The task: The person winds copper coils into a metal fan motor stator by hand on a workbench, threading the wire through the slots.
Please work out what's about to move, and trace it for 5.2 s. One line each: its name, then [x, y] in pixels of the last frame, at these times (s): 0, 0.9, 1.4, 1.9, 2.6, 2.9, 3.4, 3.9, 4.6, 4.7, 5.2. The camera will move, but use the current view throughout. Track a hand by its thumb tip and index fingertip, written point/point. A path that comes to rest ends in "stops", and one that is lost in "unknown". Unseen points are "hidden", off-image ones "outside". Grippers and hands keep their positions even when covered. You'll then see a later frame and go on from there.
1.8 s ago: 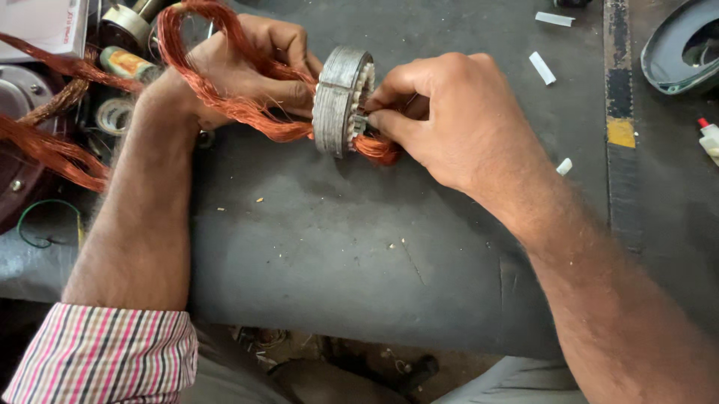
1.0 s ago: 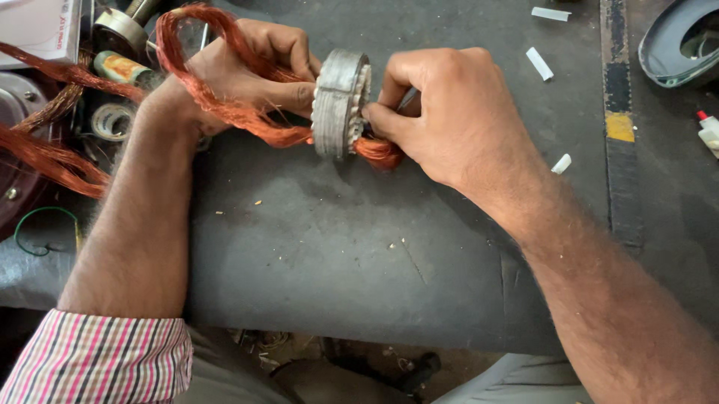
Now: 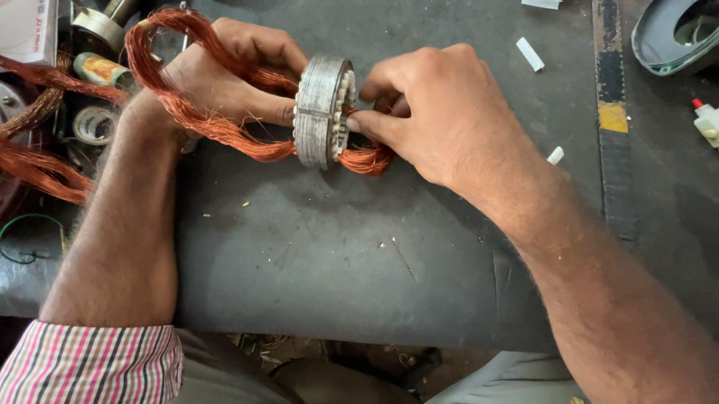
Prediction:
copper wire coil: [222, 130] [223, 125] [221, 128] [223, 127] [227, 128] [226, 125] [223, 141] [224, 147] [228, 150] [225, 151] [226, 139]
left hand: [309, 116]/[315, 86] [304, 105]/[315, 90] [303, 110]/[316, 87] [308, 110]/[310, 97] [316, 117]/[313, 99] [312, 102]/[302, 97] [297, 100]/[297, 85] [301, 107]/[304, 94] [303, 116]/[312, 95] [307, 117]/[313, 99] [306, 109]/[305, 89]
right hand: [354, 121]/[364, 96] [362, 118]/[364, 94] [365, 122]/[362, 104] [352, 117]/[361, 101] [351, 122]/[365, 103] [355, 108]/[369, 99] [363, 114]/[372, 102] [364, 113]/[368, 101] [355, 116]/[364, 102] [351, 117]/[364, 101] [357, 106]/[365, 96]

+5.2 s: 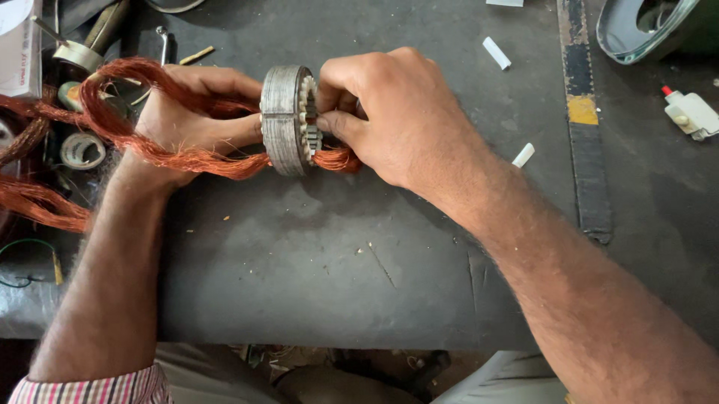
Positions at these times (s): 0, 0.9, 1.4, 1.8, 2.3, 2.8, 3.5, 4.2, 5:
metal motor stator: [289, 120] [289, 122] [288, 127] [288, 124] [285, 123] [285, 123] [288, 119] [303, 113] [284, 121]
copper wire coil: [193, 160] [193, 161] [193, 168] [194, 164] [193, 165] [193, 165] [191, 156] [202, 149] [189, 161]
left hand: [275, 124]/[274, 104] [275, 116]/[277, 108] [278, 130]/[277, 110] [281, 132]/[278, 108] [274, 132]/[279, 110] [272, 128]/[270, 113] [277, 120]/[259, 111] [268, 119]/[263, 107] [261, 127]/[274, 104]
right hand: [318, 120]/[327, 109] [324, 129]/[319, 110] [324, 127]/[318, 112] [326, 126]/[309, 116] [337, 123]/[312, 117] [314, 126]/[330, 112] [330, 129]/[325, 110] [343, 121]/[337, 112] [327, 120]/[320, 109]

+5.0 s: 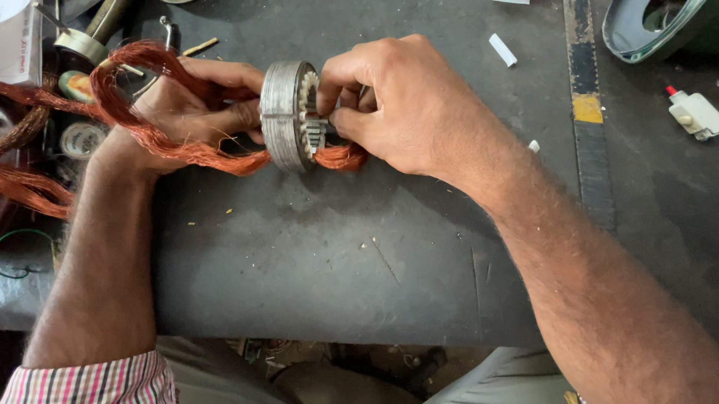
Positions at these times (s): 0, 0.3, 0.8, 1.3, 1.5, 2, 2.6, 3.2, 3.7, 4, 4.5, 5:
metal motor stator: [291, 116] [294, 114] [300, 105] [303, 104] [295, 112] [284, 122] [266, 126] [261, 122] [287, 129] [271, 129] [298, 106] [298, 113]
copper wire coil: [194, 153] [197, 150] [203, 136] [203, 135] [194, 143] [214, 176] [200, 74] [172, 78] [203, 98] [188, 92] [230, 51] [235, 66]
left hand: [267, 120]/[281, 99] [280, 122]/[280, 100] [282, 107]/[263, 99] [276, 107]/[253, 100] [266, 111]/[255, 71] [252, 205]/[158, 154] [265, 158]/[212, 62] [264, 176]/[225, 77] [220, 146]/[203, 114] [213, 134]/[196, 100] [270, 172]/[234, 77] [304, 192]/[268, 95]
right hand: [335, 115]/[328, 104] [335, 117]/[330, 100] [345, 112]/[338, 102] [342, 117]/[340, 110] [336, 111]/[334, 104] [291, 89]/[274, 63] [296, 137]/[300, 57] [345, 144]/[364, 112] [344, 145]/[354, 78] [278, 103]/[285, 54] [308, 93]/[329, 76] [305, 108]/[327, 81]

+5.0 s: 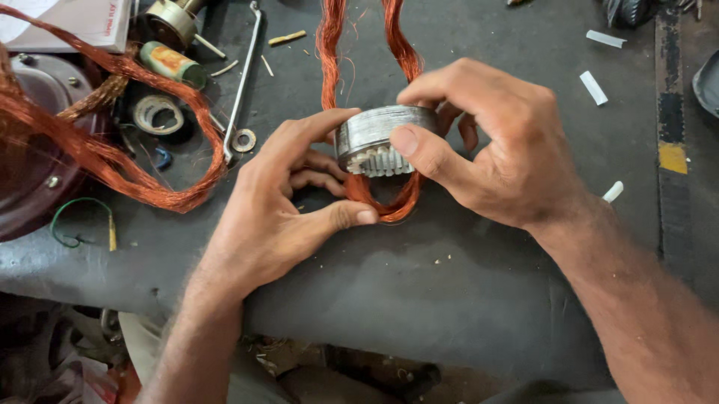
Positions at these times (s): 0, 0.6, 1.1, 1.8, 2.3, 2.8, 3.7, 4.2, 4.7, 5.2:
metal motor stator: [385, 140] [378, 134] [377, 135] [375, 135] [367, 134] [365, 136] [366, 127] [361, 123] [353, 123] [354, 121]
copper wire coil: [329, 84] [298, 95] [297, 96] [291, 96] [285, 94] [281, 96] [283, 86] [278, 78] [261, 87] [259, 85]
left hand: [378, 221]/[352, 116] [336, 156]/[342, 112] [338, 156]/[339, 114] [337, 162]/[337, 120] [329, 157]/[331, 116] [329, 159]/[331, 120] [343, 169]/[328, 106] [329, 158]/[320, 105] [325, 153]/[321, 111] [326, 158]/[323, 123]
right hand: [401, 138]/[419, 111] [339, 211]/[371, 182] [347, 187]/[357, 179] [348, 187]/[360, 184] [342, 194]/[358, 189] [346, 198]/[358, 178] [392, 196]/[396, 170] [381, 208]/[382, 165] [339, 197]/[346, 178] [336, 182]/[347, 177]

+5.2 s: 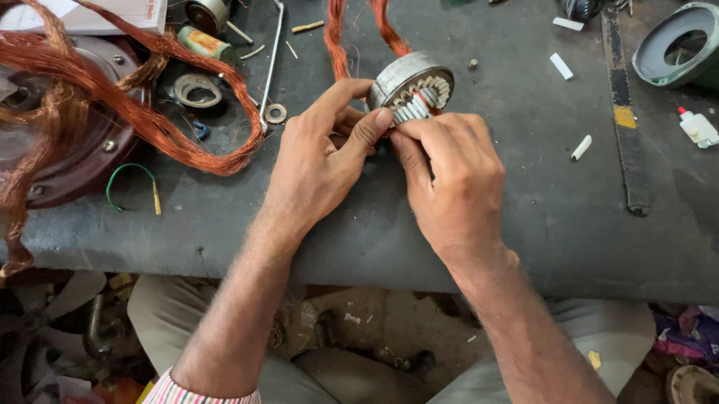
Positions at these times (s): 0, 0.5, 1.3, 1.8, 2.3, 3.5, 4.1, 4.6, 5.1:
metal motor stator: [411, 86] [409, 87] [410, 88] [414, 94] [416, 98] [427, 84] [444, 57] [438, 59] [436, 60]
copper wire coil: [338, 59] [331, 63] [336, 61] [342, 56] [343, 58] [345, 49] outside outside [344, 0]
white insulation strip: [561, 66] [561, 66] [561, 66] [561, 66] [561, 66] [568, 52] [458, 64] [444, 74] [443, 74]
left hand: [390, 115]/[378, 94] [389, 116]/[379, 96] [387, 115]/[378, 92] [391, 122]/[383, 90] [393, 125]/[386, 88] [414, 119]/[397, 73] [455, 60]/[419, 53] [453, 64]/[416, 64] [452, 63]/[417, 61]
right hand: [394, 137]/[406, 130] [391, 136]/[403, 128] [393, 138]/[405, 130] [458, 137]/[467, 104] [440, 121]/[446, 120] [574, 55]/[590, 29] [461, 96]/[465, 84] [455, 102]/[461, 94] [454, 104]/[459, 96]

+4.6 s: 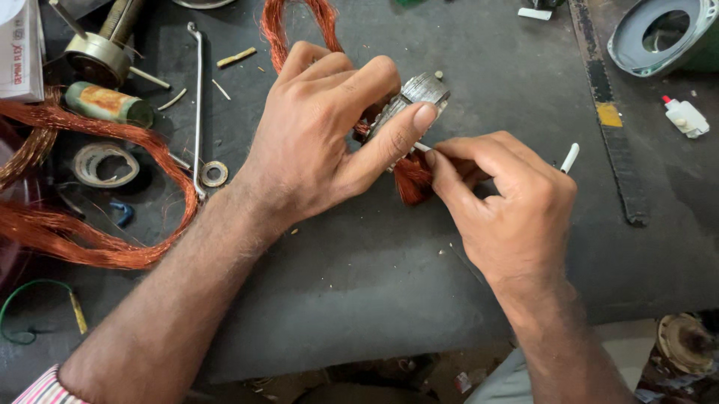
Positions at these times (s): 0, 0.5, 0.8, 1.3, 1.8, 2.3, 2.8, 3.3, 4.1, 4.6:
metal motor stator: [409, 112] [407, 113] [407, 112] [406, 116] [370, 67] [365, 68] [365, 80] [364, 74] [364, 80] [361, 82]
copper wire coil: [277, 54] [276, 54] [280, 53] [282, 50] outside outside [375, 152] outside [241, 8] [245, 6]
white insulation strip: [422, 147] [421, 147] [426, 147] [412, 128] [398, 111] [398, 113] [391, 134] [393, 118] [390, 121] [388, 123]
left hand: [429, 120]/[382, 116] [428, 119]/[383, 113] [418, 125]/[375, 115] [430, 150]/[379, 101] [379, 89]/[340, 60] [368, 91]/[337, 53] [367, 100]/[337, 62] [376, 85]/[332, 60] [389, 95]/[348, 63] [382, 94]/[345, 68]
right hand: [435, 154]/[441, 144] [434, 156]/[439, 147] [434, 154]/[441, 148] [427, 150]/[432, 144] [400, 116]/[401, 106] [397, 120]/[389, 106] [393, 128]/[388, 115] [398, 121]/[397, 115] [381, 117]/[396, 119] [387, 140]/[401, 114]

